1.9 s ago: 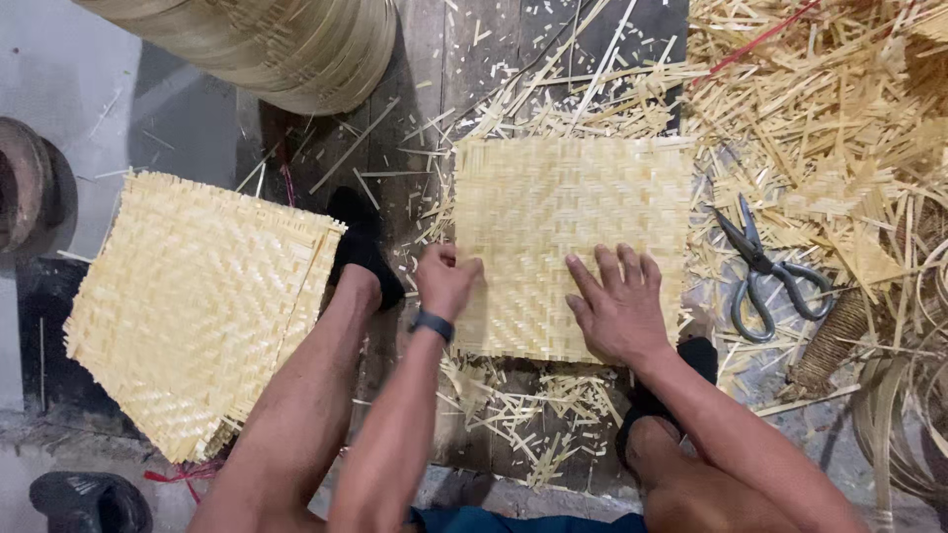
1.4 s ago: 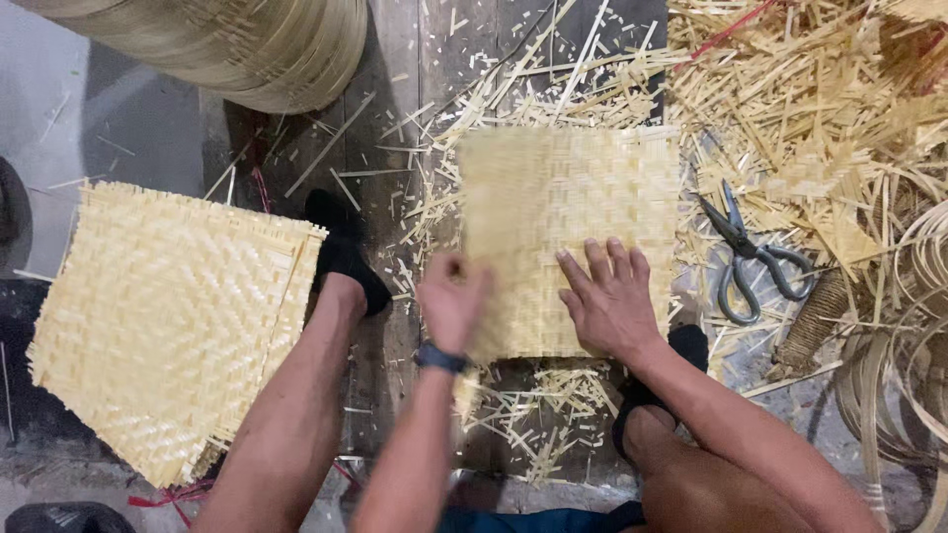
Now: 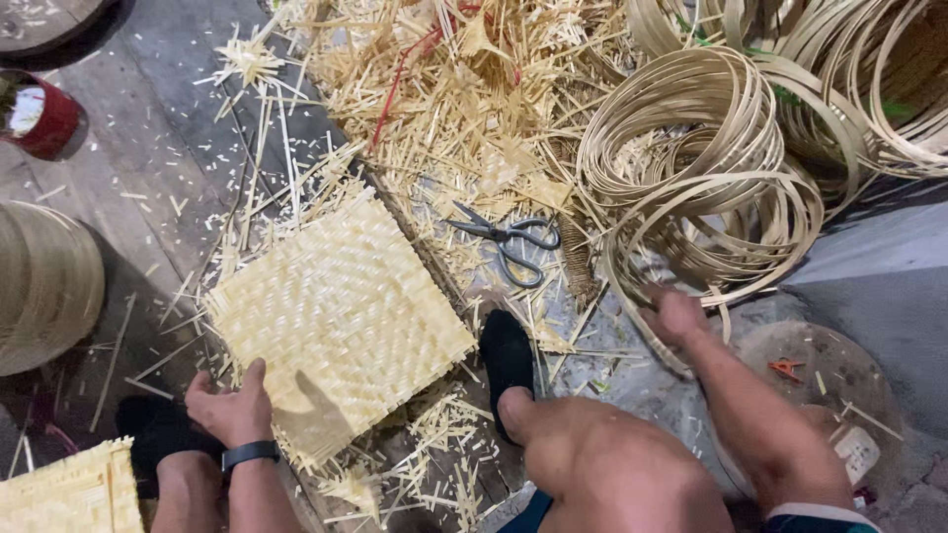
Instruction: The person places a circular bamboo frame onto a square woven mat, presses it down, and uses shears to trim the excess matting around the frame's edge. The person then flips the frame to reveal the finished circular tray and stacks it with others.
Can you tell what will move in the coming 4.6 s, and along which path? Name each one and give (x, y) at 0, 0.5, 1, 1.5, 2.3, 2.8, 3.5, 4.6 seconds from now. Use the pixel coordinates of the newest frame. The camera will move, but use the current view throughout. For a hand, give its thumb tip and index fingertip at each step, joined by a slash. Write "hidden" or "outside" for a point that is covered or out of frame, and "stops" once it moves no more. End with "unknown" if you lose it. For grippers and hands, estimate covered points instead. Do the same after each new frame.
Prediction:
circular bamboo frame: (708, 274) (822, 138) (363, 178) (334, 306) (357, 355) (296, 323) (366, 316) (376, 317)
left hand: (256, 365)/(201, 381) (232, 362)/(176, 368) (314, 296)/(322, 274) (200, 360)/(244, 338) (218, 353)/(242, 371) (189, 366)/(211, 377) (318, 376)/(304, 372) (331, 382)/(323, 378)
right hand: (641, 311)/(643, 286) (700, 234)/(706, 230) (514, 299)/(497, 287) (463, 219)/(428, 227) (414, 247)/(384, 216) (426, 249)/(401, 213) (442, 273)/(440, 248) (446, 274)/(451, 265)

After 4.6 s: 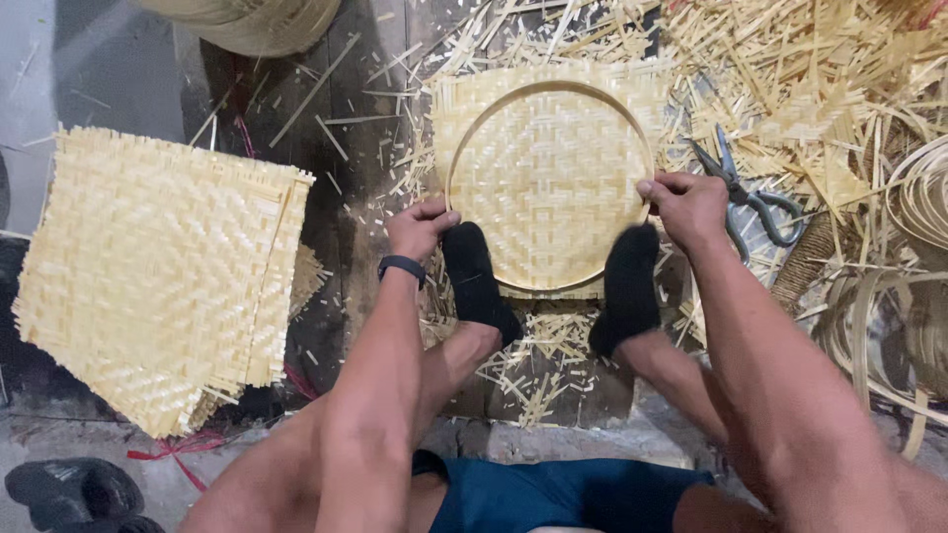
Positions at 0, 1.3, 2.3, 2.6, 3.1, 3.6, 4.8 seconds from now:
square woven bamboo mat (tray base): (550, 182) (556, 173) (576, 195) (593, 198) (614, 194) (544, 210) (617, 182)
circular bamboo frame: (551, 187) (558, 167) (583, 196) (597, 200) (614, 194) (544, 210) (620, 186)
left hand: (455, 218)/(447, 208) (540, 71)/(533, 87) (501, 97)/(494, 113) (518, 98)/(504, 113) (463, 168)/(444, 168) (413, 180)/(433, 185) (547, 228)/(523, 160)
right hand: (644, 187)/(652, 180) (580, 62)/(592, 105) (588, 191)/(606, 154) (535, 257)/(532, 248) (714, 186)/(714, 167) (639, 163)/(619, 183) (618, 197)/(633, 133)

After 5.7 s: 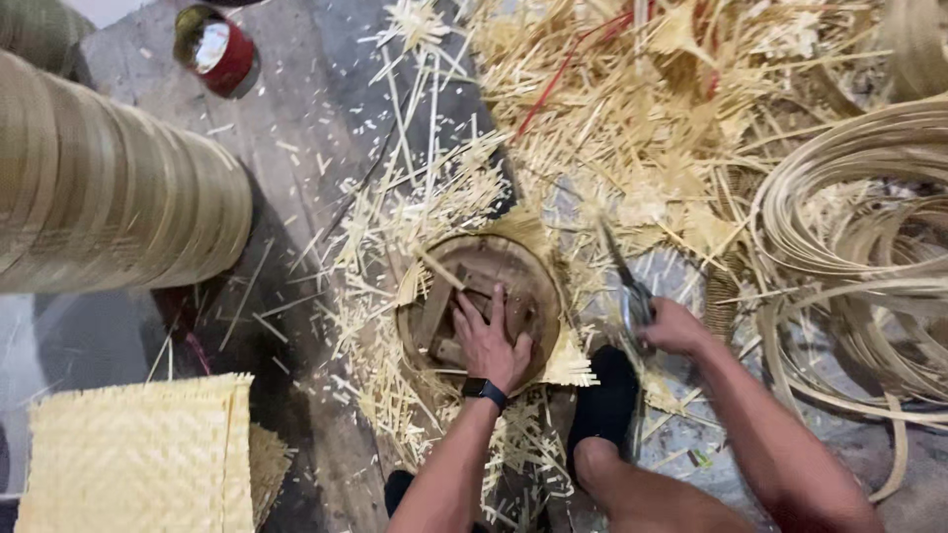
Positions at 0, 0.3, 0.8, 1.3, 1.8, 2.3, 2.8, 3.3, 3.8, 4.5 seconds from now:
circular bamboo frame: (481, 312) (478, 313) (488, 314) (487, 314) (492, 323) stops
round wooden mold: (483, 311) (479, 310) (489, 313) (488, 312) (492, 322) stops
large metal shears: (633, 293) (605, 305) (576, 275) (589, 277) (582, 276) (580, 274) (559, 270) (564, 265) (586, 273) (577, 287)
left hand: (525, 340)/(498, 284) (522, 338)/(504, 282) (520, 351)/(520, 291) (497, 365)/(527, 311) (528, 358)/(509, 305) (504, 351)/(513, 316) (492, 369)/(513, 334) (540, 358)/(511, 300) (510, 387)/(533, 328) (551, 343)/(505, 306)
right hand: (633, 333)/(645, 326) (597, 322)/(619, 310) (590, 299)/(611, 286) (595, 295)/(620, 285) (606, 281)/(613, 276) (600, 288)/(610, 271) (586, 288)/(604, 277) (589, 287)/(603, 265) (598, 289)/(612, 275) (588, 308)/(607, 274)

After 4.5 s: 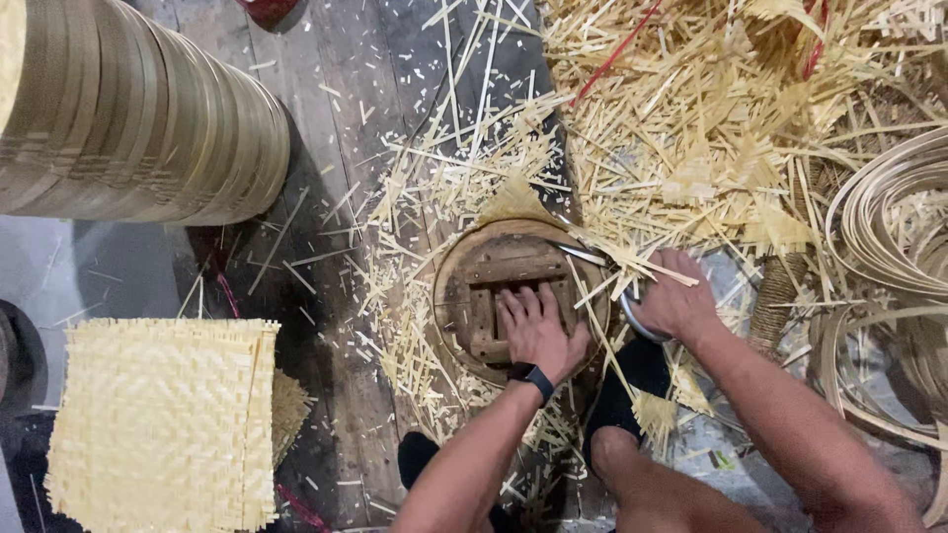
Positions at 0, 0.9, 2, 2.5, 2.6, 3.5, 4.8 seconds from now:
large metal shears: (619, 269) (612, 252) (593, 256) (597, 254) (597, 254) (689, 330) (694, 249)
left hand: (583, 325)/(538, 281) (555, 364)/(550, 299) (570, 329)/(514, 273) (565, 343)/(532, 276) (564, 348)/(538, 279) (545, 325)/(519, 268) (525, 213)/(508, 220)
right hand: (626, 293)/(651, 259) (632, 275)/(652, 258) (613, 283)/(643, 259) (617, 276)/(643, 255) (618, 277)/(642, 254) (694, 339)/(708, 344) (588, 276)/(590, 279)

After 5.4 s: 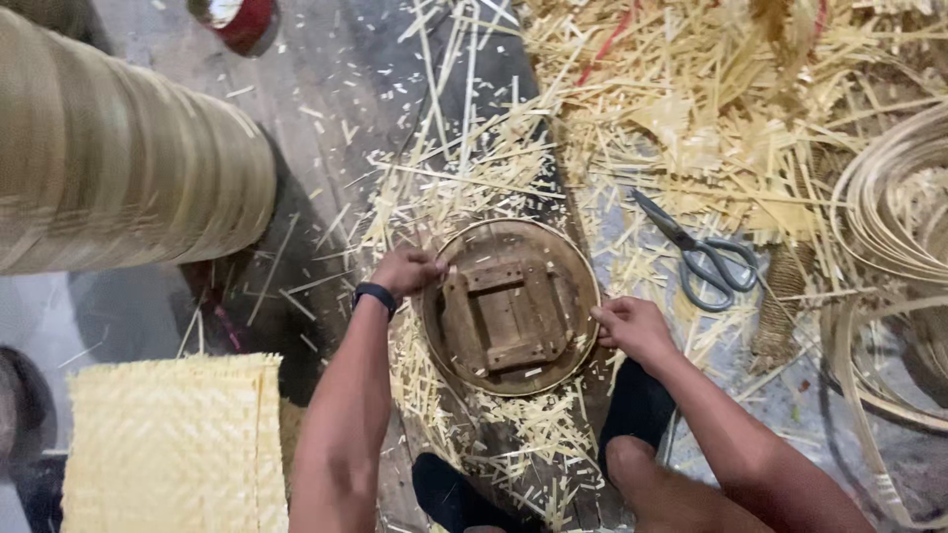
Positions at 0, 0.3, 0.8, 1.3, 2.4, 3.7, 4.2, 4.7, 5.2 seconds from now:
square woven bamboo mat (tray base): hidden hidden hidden hidden hidden hidden (466, 298) (365, 285) (438, 293)
circular bamboo frame: (512, 308) (511, 316) (516, 288) (491, 299) (525, 348) (500, 350) (473, 301) (366, 284) (439, 293)
round wooden mold: (511, 309) (509, 316) (516, 288) (496, 293) (528, 343) (500, 344) (502, 298) (529, 293) (490, 295)
large metal shears: (690, 247) (690, 247) (690, 247) (666, 248) (589, 263) (631, 247) stops
left hand: (444, 258)/(434, 264) (436, 276)/(428, 273) (466, 348)/(467, 352) (449, 296)/(395, 297) (492, 335)/(489, 288) (384, 319)/(394, 323) (433, 353)/(435, 309) (276, 315)/(293, 297) (393, 356)/(370, 335)
right hand: (595, 310)/(598, 317) (598, 307)/(600, 311) (601, 301)/(601, 302) (672, 277)/(695, 254) (616, 282)/(631, 252) (508, 420)/(498, 373) (540, 290)/(499, 288) (611, 296)/(563, 291) (555, 359)/(554, 357)

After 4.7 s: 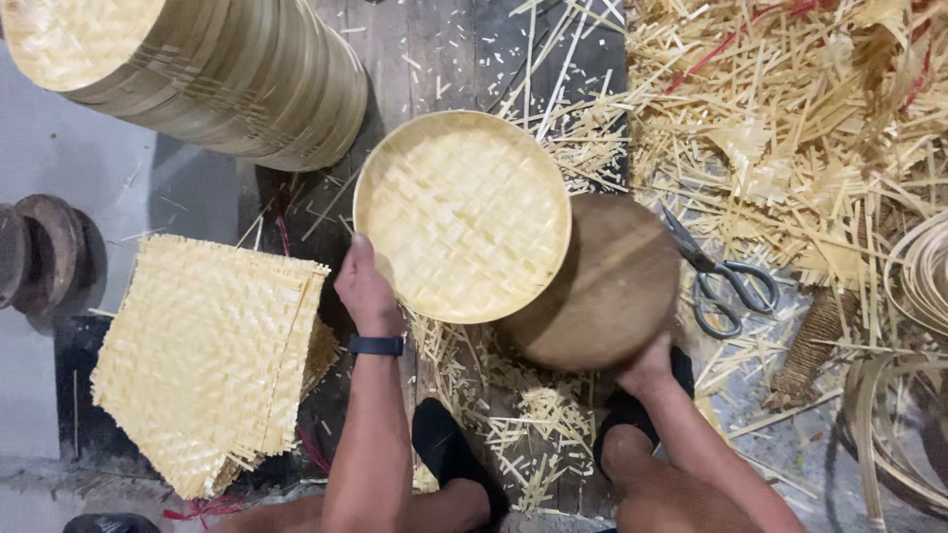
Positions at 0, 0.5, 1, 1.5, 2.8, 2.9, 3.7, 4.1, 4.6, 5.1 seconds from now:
square woven bamboo mat (tray base): (462, 216) (515, 250) (506, 212) outside outside outside outside hidden hidden hidden
circular bamboo frame: (462, 216) (515, 250) (506, 209) outside outside (0, 45) (0, 45) hidden hidden hidden
round wooden mold: (590, 281) (551, 275) (516, 269) (516, 269) (516, 269) (516, 269) (516, 269) (516, 269) (516, 269) hidden
square woven bamboo mat: (210, 349) (210, 349) (210, 349) (210, 349) (210, 349) (210, 349) (157, 378) (198, 347) (39, 357) (532, 283)
left hand: (362, 240)/(375, 233) (446, 312)/(429, 289) (442, 281)/(455, 269) (86, 50)/(102, 42) (137, 100)/(88, 40) (193, 159)/(129, 95) (238, 379)/(223, 371) (292, 380)/(242, 359) (108, 392)/(103, 353) (509, 390)/(527, 364)
right hand: (666, 306)/(617, 295) (595, 357)/(593, 357) (587, 362)/(592, 359) (581, 370)/(586, 366) (585, 367)/(591, 364) (587, 366)/(592, 362) (590, 373)/(596, 368) (593, 371)/(599, 367) (601, 359)/(603, 357) (623, 284)/(619, 279)

